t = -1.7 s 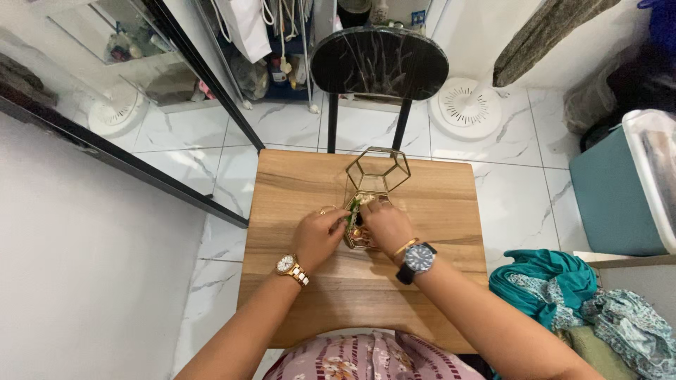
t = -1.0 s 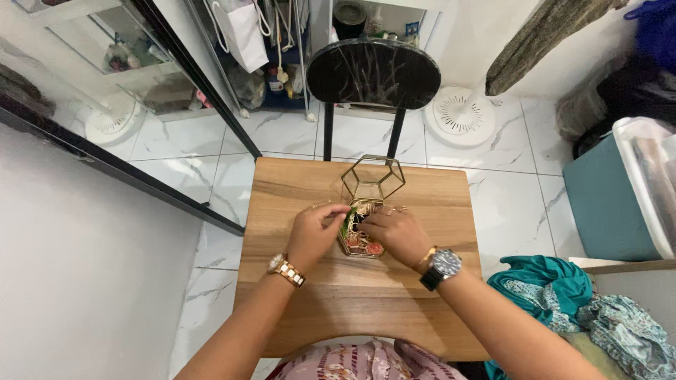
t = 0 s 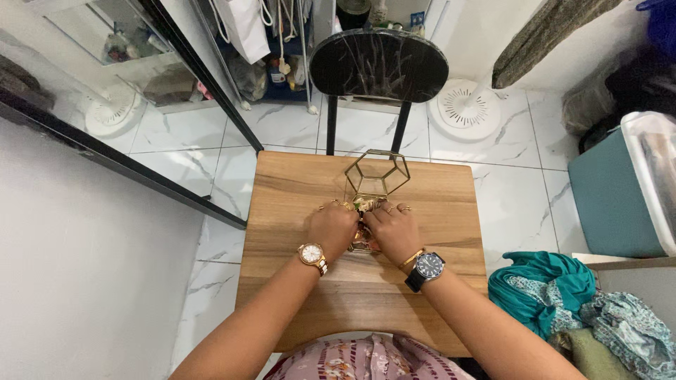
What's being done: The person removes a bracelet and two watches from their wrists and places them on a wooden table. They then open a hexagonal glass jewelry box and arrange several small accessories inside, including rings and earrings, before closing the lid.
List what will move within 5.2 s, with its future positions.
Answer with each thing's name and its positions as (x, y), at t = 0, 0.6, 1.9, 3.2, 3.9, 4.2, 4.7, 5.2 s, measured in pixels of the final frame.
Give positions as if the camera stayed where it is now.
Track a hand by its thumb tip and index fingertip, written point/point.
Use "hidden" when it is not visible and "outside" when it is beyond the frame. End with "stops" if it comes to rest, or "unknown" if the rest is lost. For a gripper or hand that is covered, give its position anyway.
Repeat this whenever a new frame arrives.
gold band ring: hidden hidden (372, 234) (373, 220) hidden hidden hidden hidden
gold band ring: hidden hidden hidden hidden (377, 244) (367, 218) (367, 207) (382, 217)
left hand: (354, 220)/(350, 223) (347, 228)/(346, 227) (369, 239)/(372, 236) (340, 223)/(344, 215) (375, 246)/(383, 245) (363, 221)/(365, 217) (364, 209)/(371, 204) (345, 233)/(354, 227)
right hand: (370, 229)/(368, 219) (391, 229)/(381, 223) (352, 328)/(332, 250) (379, 224)/(372, 219) (356, 343)/(326, 315) (363, 258)/(358, 248) (389, 218)/(386, 210) (389, 221)/(388, 221)

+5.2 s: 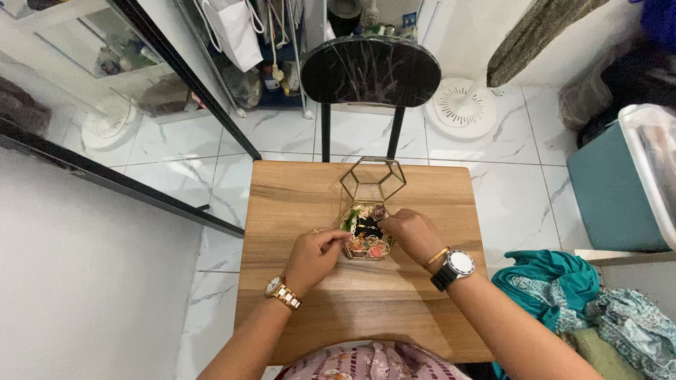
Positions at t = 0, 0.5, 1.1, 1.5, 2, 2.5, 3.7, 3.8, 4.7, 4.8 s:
wide gold ring: hidden hidden hidden hidden hidden (365, 256) (389, 237) (394, 239) (368, 223) (367, 225)
left hand: (341, 241)/(349, 235) (328, 212)/(365, 210) (317, 205)/(352, 203) (332, 224)/(353, 228) (353, 270)/(380, 245) (357, 268)/(354, 271) (355, 292)/(378, 265) (353, 300)/(382, 269) (335, 243)/(341, 234) (326, 247)/(329, 237)
right hand: (385, 227)/(384, 227) (381, 233)/(380, 215) (387, 226)/(379, 212) (377, 243)/(371, 228) (382, 228)/(375, 215) (368, 265)/(363, 248) (395, 248)/(394, 233) (399, 250)/(399, 234) (371, 234)/(366, 220) (371, 237)/(364, 222)

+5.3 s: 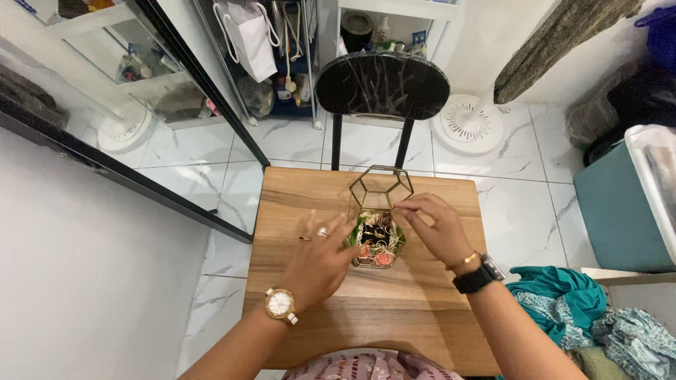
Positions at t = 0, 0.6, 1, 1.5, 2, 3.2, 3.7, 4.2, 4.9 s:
silver ring with white stones: hidden (375, 216) (383, 225) (388, 235) (391, 248) (384, 241) (392, 251) (392, 254) (375, 218)
left hand: (349, 256)/(357, 251) (367, 239)/(400, 241) (350, 265)/(418, 271) (345, 280)/(420, 284) (349, 306)/(381, 282) (337, 194)/(412, 192) (336, 198)/(416, 200) (336, 192)/(429, 214) (371, 216)/(374, 206)
right hand: (405, 215)/(399, 205) (387, 228)/(379, 212) (387, 235)/(377, 218) (396, 242)/(393, 229) (400, 258)/(399, 244) (397, 251)/(386, 234) (403, 259)/(393, 241) (404, 262)/(395, 249) (378, 226)/(385, 223)

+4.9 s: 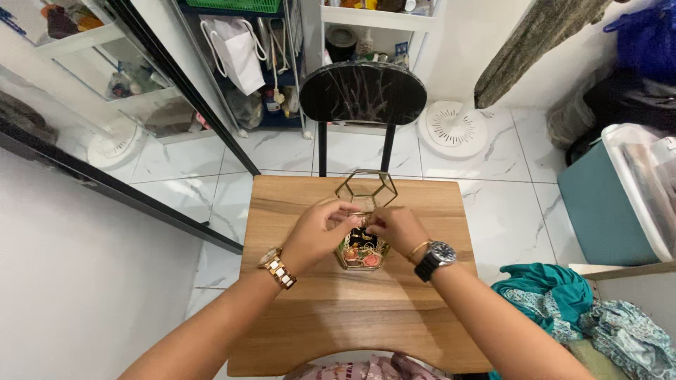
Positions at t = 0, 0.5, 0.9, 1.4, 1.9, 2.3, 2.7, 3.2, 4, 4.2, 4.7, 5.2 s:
thin ring with small stone: hidden hidden hidden (376, 244) (386, 262) (386, 277) (383, 282) (385, 283) (376, 264) (371, 223) hidden hidden
left hand: (358, 219)/(361, 209) (342, 229)/(348, 220) (348, 268)/(387, 259) (341, 300)/(359, 275) (351, 346)/(393, 321) (351, 374)/(392, 352) outside/(386, 364) outside/(385, 365) (361, 343)/(383, 324) (340, 262)/(359, 259) (332, 252)/(345, 210) (338, 260)/(351, 226)
right hand: (368, 229)/(375, 226) (386, 217)/(381, 208) (391, 234)/(384, 222) (383, 255)/(373, 238) (391, 274)/(392, 259) (391, 285)/(389, 276) (391, 291)/(384, 283) (392, 292)/(383, 279) (381, 265)/(379, 263) (379, 225)/(375, 222) (362, 225)/(370, 230) (385, 214)/(384, 208)

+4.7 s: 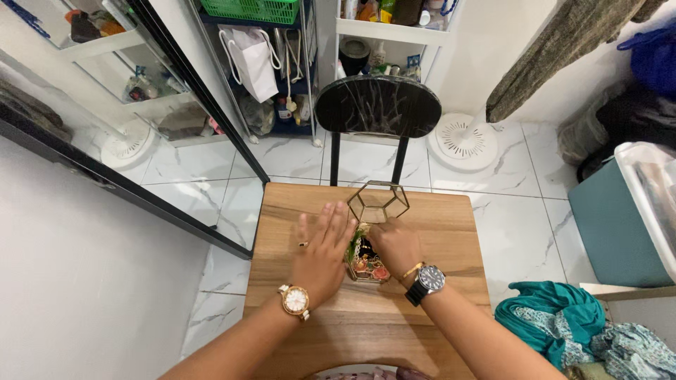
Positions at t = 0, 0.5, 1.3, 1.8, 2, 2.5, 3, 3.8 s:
small gold ring: hidden hidden (391, 279) (367, 238) (364, 236) hidden hidden hidden
left hand: (339, 261)/(354, 219) (345, 270)/(360, 235) (368, 351)/(375, 349) (351, 287)/(354, 284) (348, 273)/(353, 268) (358, 244)/(349, 246) (425, 284)/(416, 273) (419, 272)/(414, 262)
right hand: (370, 234)/(378, 240) (394, 225)/(393, 219) (392, 285)/(385, 276) (375, 246)/(366, 236) (373, 244)/(365, 235) (388, 225)/(382, 217) (401, 192)/(391, 184) (441, 170)/(451, 162)

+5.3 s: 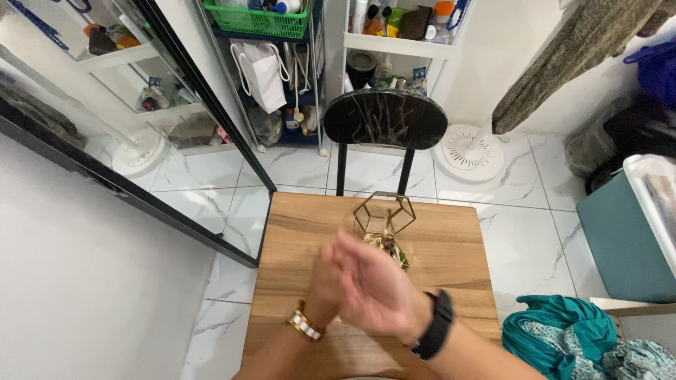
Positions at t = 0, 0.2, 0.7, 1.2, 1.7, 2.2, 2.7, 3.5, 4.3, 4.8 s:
hexagonal glass jewelry box: (382, 241) (382, 241) (382, 241) (382, 241) (382, 241) (385, 256) (379, 253) (383, 252) (396, 247) (391, 246)
gold bangle bracelet: (389, 222) (377, 228) (397, 261) (395, 270) stops
left hand: (373, 271)/(372, 257) (351, 251)/(352, 245) (377, 254)/(376, 251) (366, 263)/(359, 255) (338, 216)/(343, 209) (337, 186)/(353, 208) (329, 210)/(347, 211) (349, 268)/(349, 243) (359, 245)/(362, 235) (320, 193)/(324, 195)
right hand: (343, 231)/(335, 252) (395, 230)/(383, 218) (397, 247)/(387, 232) (386, 253)/(378, 246) (430, 204)/(430, 194) (438, 192)/(410, 206) (436, 210)/(409, 210) (413, 280)/(406, 237) (422, 260)/(420, 227) (316, 273)/(324, 254)

